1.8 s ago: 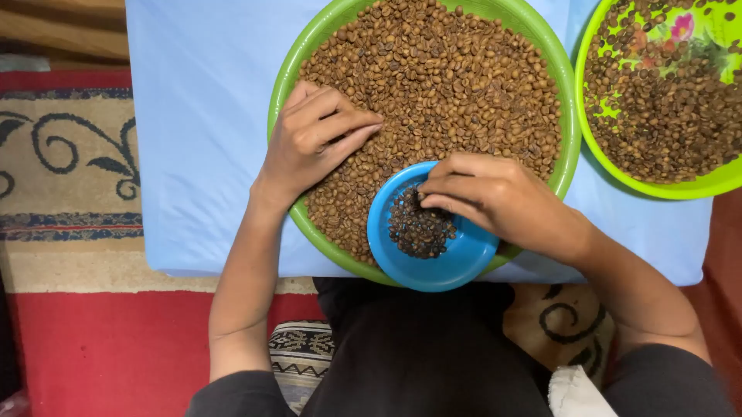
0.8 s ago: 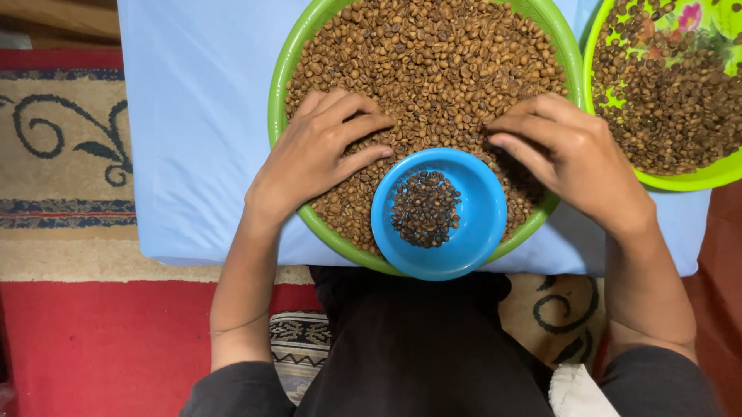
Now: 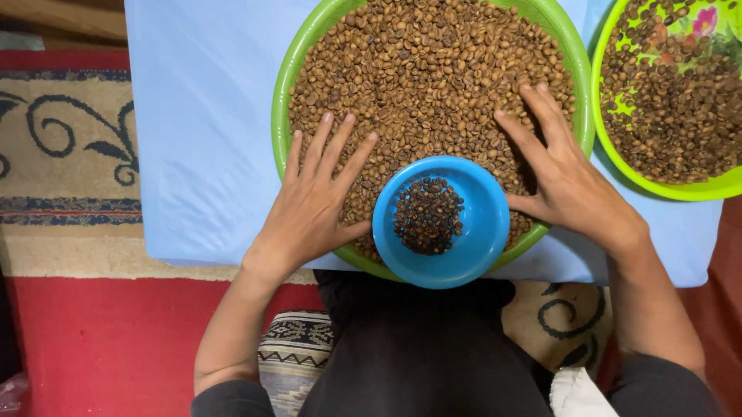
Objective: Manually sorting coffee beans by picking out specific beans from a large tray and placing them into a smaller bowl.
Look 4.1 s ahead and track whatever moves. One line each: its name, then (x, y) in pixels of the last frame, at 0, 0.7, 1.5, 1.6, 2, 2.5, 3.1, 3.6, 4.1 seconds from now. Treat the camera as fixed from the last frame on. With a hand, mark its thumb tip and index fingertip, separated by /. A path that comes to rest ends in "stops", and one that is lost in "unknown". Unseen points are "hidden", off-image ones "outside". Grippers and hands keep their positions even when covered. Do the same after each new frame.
dark coffee bean: hidden hidden hidden hidden hidden hidden hidden (416, 109) (442, 99)
left hand: (377, 225)/(371, 133) (355, 156)/(395, 97) (388, 138)/(397, 80) (374, 142)/(380, 83) (385, 144)/(355, 71) (412, 143)/(395, 52) (408, 136)/(402, 82) (401, 124)/(396, 89) (399, 113)/(400, 101)
right hand: (498, 204)/(497, 114) (488, 151)/(442, 84) (493, 122)/(472, 81) (499, 122)/(482, 85) (453, 146)/(478, 27) (430, 148)/(420, 49) (423, 117)/(423, 95) (423, 118)/(424, 101) (458, 109)/(449, 91)

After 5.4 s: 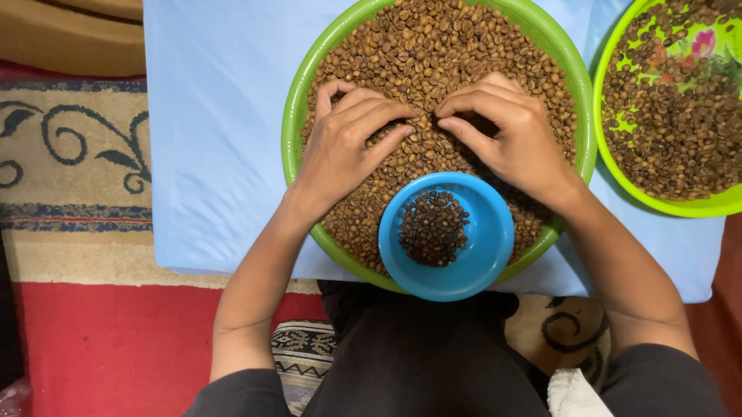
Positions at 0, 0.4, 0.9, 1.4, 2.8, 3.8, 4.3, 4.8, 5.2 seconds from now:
dark coffee bean: (437, 118) (451, 148) (422, 208) hidden hidden hidden hidden hidden hidden
dark coffee bean: hidden hidden hidden hidden hidden hidden hidden (528, 143) (511, 146)
left hand: (412, 133)/(414, 114) (413, 137)/(415, 116) (419, 139)/(422, 123) (418, 140)/(421, 124) (368, 224)/(368, 179) (386, 182)/(383, 161) (386, 160)/(381, 150) (384, 139)/(386, 136) (385, 147)/(385, 145)
right hand: (442, 127)/(440, 114) (460, 159)/(466, 127) (439, 222)/(427, 211) (438, 221)/(420, 200) (499, 225)/(492, 186) (545, 153)/(558, 139) (530, 150)/(538, 134) (529, 146)/(530, 142) (511, 152)/(523, 139)

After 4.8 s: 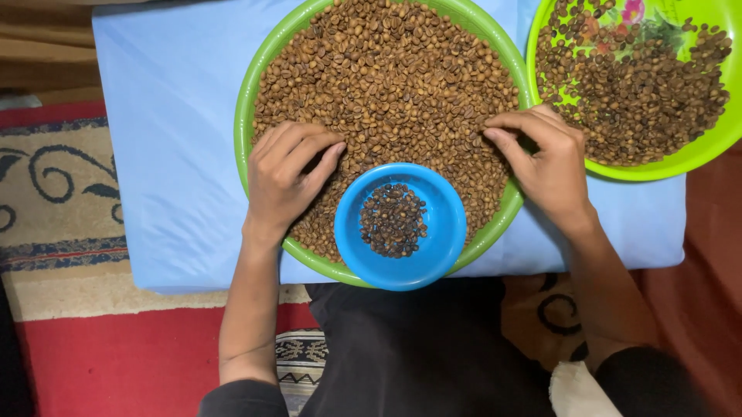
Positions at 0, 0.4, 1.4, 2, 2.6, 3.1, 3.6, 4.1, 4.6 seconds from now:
dark coffee bean: (483, 129) (467, 134) (470, 135) (480, 149) (382, 209) hidden hidden hidden hidden
left hand: (339, 141)/(340, 139) (340, 149)/(340, 147) (347, 158)/(345, 155) (347, 159)/(347, 156) (351, 159)/(351, 156) (349, 159)/(350, 156) (341, 208)/(332, 162) (363, 270)/(340, 173) (348, 232)/(333, 158)
right hand: (485, 132)/(485, 128) (468, 139)/(477, 126) (473, 138)/(474, 135) (489, 149)/(483, 145) (395, 207)/(382, 209) (399, 206)/(389, 209) (478, 226)/(467, 160) (449, 244)/(432, 153) (454, 205)/(440, 139)

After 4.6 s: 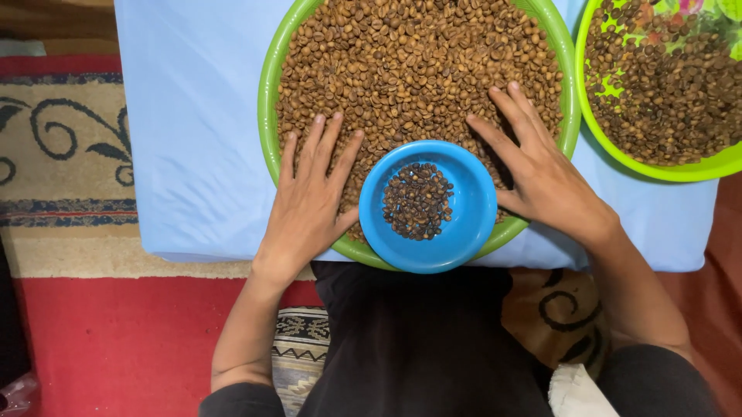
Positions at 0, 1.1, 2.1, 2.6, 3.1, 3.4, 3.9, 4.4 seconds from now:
left hand: (364, 211)/(356, 131) (381, 127)/(344, 56) (417, 120)/(413, 59) (415, 117)/(413, 64) (418, 112)/(415, 80) (419, 116)/(430, 104) (409, 103)/(404, 86) (405, 149)/(419, 90)
right hand: (476, 190)/(470, 119) (445, 145)/(469, 22) (441, 118)/(448, 87) (446, 120)/(459, 100) (439, 112)/(436, 91) (437, 121)/(436, 79) (441, 135)/(432, 126) (448, 113)/(441, 98)

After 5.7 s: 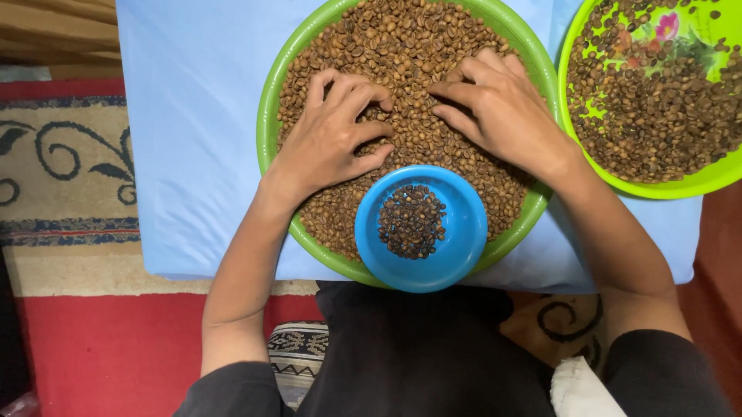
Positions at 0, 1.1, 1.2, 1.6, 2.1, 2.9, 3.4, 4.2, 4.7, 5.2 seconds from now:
dark coffee bean: hidden hidden hidden hidden hidden hidden hidden (435, 122) (439, 126) (414, 211)
left hand: (389, 147)/(383, 138) (392, 128)/(399, 103) (391, 127)/(400, 102) (391, 123)/(398, 109) (400, 128)/(402, 112) (410, 154)/(402, 114) (408, 152)/(390, 125) (408, 151)/(394, 121) (412, 153)/(400, 109) (409, 151)/(407, 96)
right hand: (438, 113)/(434, 89) (449, 94)/(452, 78) (442, 96)/(448, 75) (444, 95)/(445, 79) (454, 91)/(455, 78) (447, 103)/(448, 81) (453, 105)/(463, 90) (441, 131)/(440, 115) (446, 135)/(446, 122) (431, 218)/(422, 208)

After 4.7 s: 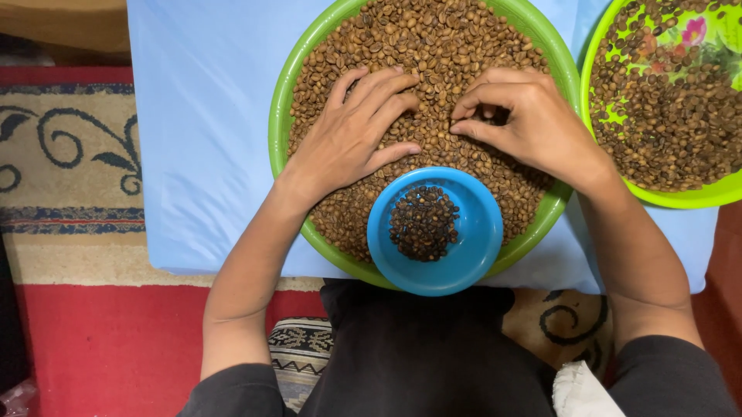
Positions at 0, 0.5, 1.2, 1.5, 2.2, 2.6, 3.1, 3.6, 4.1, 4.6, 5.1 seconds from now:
dark coffee bean: (452, 123) (425, 208) hidden hidden hidden hidden hidden hidden hidden hidden hidden
dark coffee bean: hidden hidden hidden hidden (418, 144) (423, 144) (413, 225) hidden hidden hidden hidden
left hand: (424, 149)/(413, 104) (420, 147)/(420, 91) (408, 141)/(401, 140) (416, 142)/(413, 134) (419, 149)/(423, 137) (413, 134)/(413, 99) (411, 130)/(412, 108) (402, 148)/(395, 144) (408, 150)/(406, 132) (406, 143)/(400, 135) (410, 136)/(413, 118)
right hand: (459, 132)/(459, 118) (443, 216)/(433, 206) (443, 227)/(423, 220) (435, 203)/(431, 191) (422, 155)/(418, 137) (432, 152)/(425, 137) (423, 232)/(425, 221) (439, 239)/(421, 232) (451, 114)/(447, 102) (447, 118)/(445, 110) (451, 121)/(444, 108)

